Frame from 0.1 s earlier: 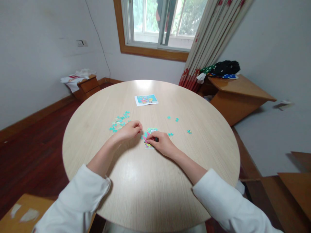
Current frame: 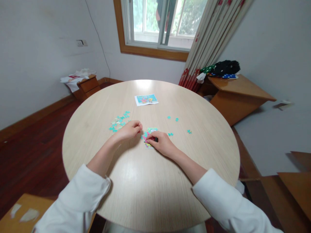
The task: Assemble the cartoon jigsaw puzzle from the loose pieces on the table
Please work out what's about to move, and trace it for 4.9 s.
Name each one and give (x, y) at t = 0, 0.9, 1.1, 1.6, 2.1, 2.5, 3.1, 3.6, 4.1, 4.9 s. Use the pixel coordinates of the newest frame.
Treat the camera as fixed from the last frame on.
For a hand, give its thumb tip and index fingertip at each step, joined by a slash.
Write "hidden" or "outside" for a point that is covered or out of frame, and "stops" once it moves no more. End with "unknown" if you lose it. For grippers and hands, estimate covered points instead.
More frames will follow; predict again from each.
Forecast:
pale edge puzzle piece: (141, 131) (143, 132) (142, 132) (142, 140) (140, 140) (144, 145) stops
left hand: (139, 130)/(141, 130) (145, 133)/(145, 131) (144, 134)/(144, 132) (147, 142)/(142, 140) (144, 139)/(138, 137) (148, 148)/(143, 143) (148, 148)/(143, 144) (147, 148)/(143, 146) (146, 148)/(143, 145) (136, 117)/(132, 121)
right hand: (147, 141)/(145, 142) (160, 131)/(158, 132) (159, 132)/(157, 133) (159, 133)/(156, 134) (159, 133)/(156, 135) (158, 133)/(156, 134) (158, 134)/(155, 134) (158, 134)/(155, 135) (158, 134)/(155, 135) (181, 120)/(180, 117)

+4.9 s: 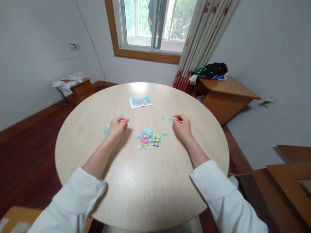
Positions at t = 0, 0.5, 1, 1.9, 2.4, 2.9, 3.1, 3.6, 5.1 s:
teal patterned puzzle piece: (182, 131) (182, 131) (182, 131) (182, 131) (182, 131) (183, 130) (182, 131) (175, 126) hidden
left hand: (130, 119)/(126, 123) (130, 120)/(126, 124) (127, 119)/(123, 122) (92, 116)/(88, 121) (93, 117)/(88, 121) (94, 115)/(92, 118) (112, 117)/(112, 121) (160, 156)/(157, 142) (161, 156)/(157, 142)
right hand: (174, 120)/(173, 118) (182, 120)/(182, 118) (183, 119)/(181, 117) (183, 118)/(182, 117) (191, 115)/(191, 114) (179, 131)/(183, 127) (180, 131)/(181, 130) (172, 129)/(172, 127) (166, 134)/(166, 133)

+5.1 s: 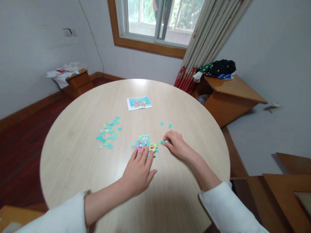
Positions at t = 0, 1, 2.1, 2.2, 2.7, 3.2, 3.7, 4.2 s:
teal puzzle piece: (163, 142) (152, 140) stops
right hand: (164, 143)/(164, 142) (152, 140)/(151, 141) (155, 138)/(150, 139) (155, 138)/(151, 139) stops

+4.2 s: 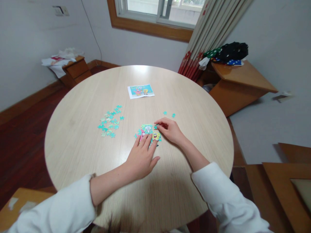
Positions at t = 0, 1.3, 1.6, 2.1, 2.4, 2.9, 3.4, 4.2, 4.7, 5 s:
teal puzzle piece: (156, 127) (156, 127) (156, 126) (156, 125) (156, 124) (157, 123) (157, 123) (149, 134) (147, 136) (144, 134)
left hand: (159, 156)/(157, 140) (159, 156)/(157, 140) (158, 156)/(156, 140) (159, 156)/(157, 140) (158, 156)/(156, 140) (158, 156)/(156, 140) (158, 156)/(157, 140) (147, 133)/(147, 130) (149, 138)/(150, 135) (145, 137)/(146, 134)
right hand: (158, 126)/(154, 125) (157, 127)/(152, 123) (156, 127)/(153, 124) (156, 125)/(154, 125) (156, 125)/(156, 124) (158, 123)/(154, 121) (157, 123)/(155, 122) (151, 134)/(145, 128) (148, 134)/(146, 129) (149, 131)/(147, 129)

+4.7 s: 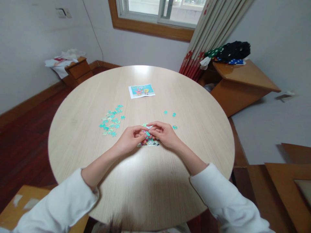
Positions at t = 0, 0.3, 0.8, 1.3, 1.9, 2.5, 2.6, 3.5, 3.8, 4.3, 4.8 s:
teal puzzle piece: (148, 134) (144, 132) (138, 137) stops
left hand: (149, 136)/(150, 134) (146, 135)/(146, 133) (139, 138)/(137, 138) (140, 138)/(139, 138) (141, 138)/(140, 138) (139, 138)/(139, 139) (139, 139)/(139, 139) (140, 139)/(139, 139) (139, 140)/(137, 141) (139, 139)/(138, 142) (137, 139)/(133, 141)
right hand: (149, 132)/(146, 128) (149, 130)/(147, 127) (151, 130)/(148, 129) (150, 130)/(148, 129) (150, 130)/(148, 130) (150, 130)/(148, 130) (150, 130)/(148, 129) (150, 129)/(148, 129) (150, 129)/(148, 129) (150, 129)/(148, 129) (153, 127)/(150, 127)

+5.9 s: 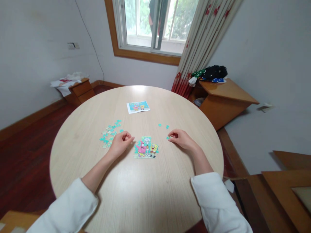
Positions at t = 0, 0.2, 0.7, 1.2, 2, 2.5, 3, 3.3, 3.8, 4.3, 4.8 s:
teal patterned puzzle piece: (168, 138) (169, 138) (168, 137) (168, 137) (166, 138) (163, 139) (160, 141) (156, 143) stops
left hand: (134, 138)/(130, 141) (135, 137)/(130, 141) (141, 145)/(139, 141) (145, 156)/(145, 141) (144, 153)/(144, 140) (144, 153)/(144, 140) (143, 152)/(143, 139) (143, 152)/(145, 140) stops
right hand: (168, 139)/(169, 138) (168, 140)/(168, 138) (169, 137)/(167, 136) (168, 138)/(168, 136) (166, 139)/(166, 137) (164, 140)/(163, 140) (160, 139)/(159, 137) (156, 141)/(157, 141) (157, 142)/(157, 143) stops

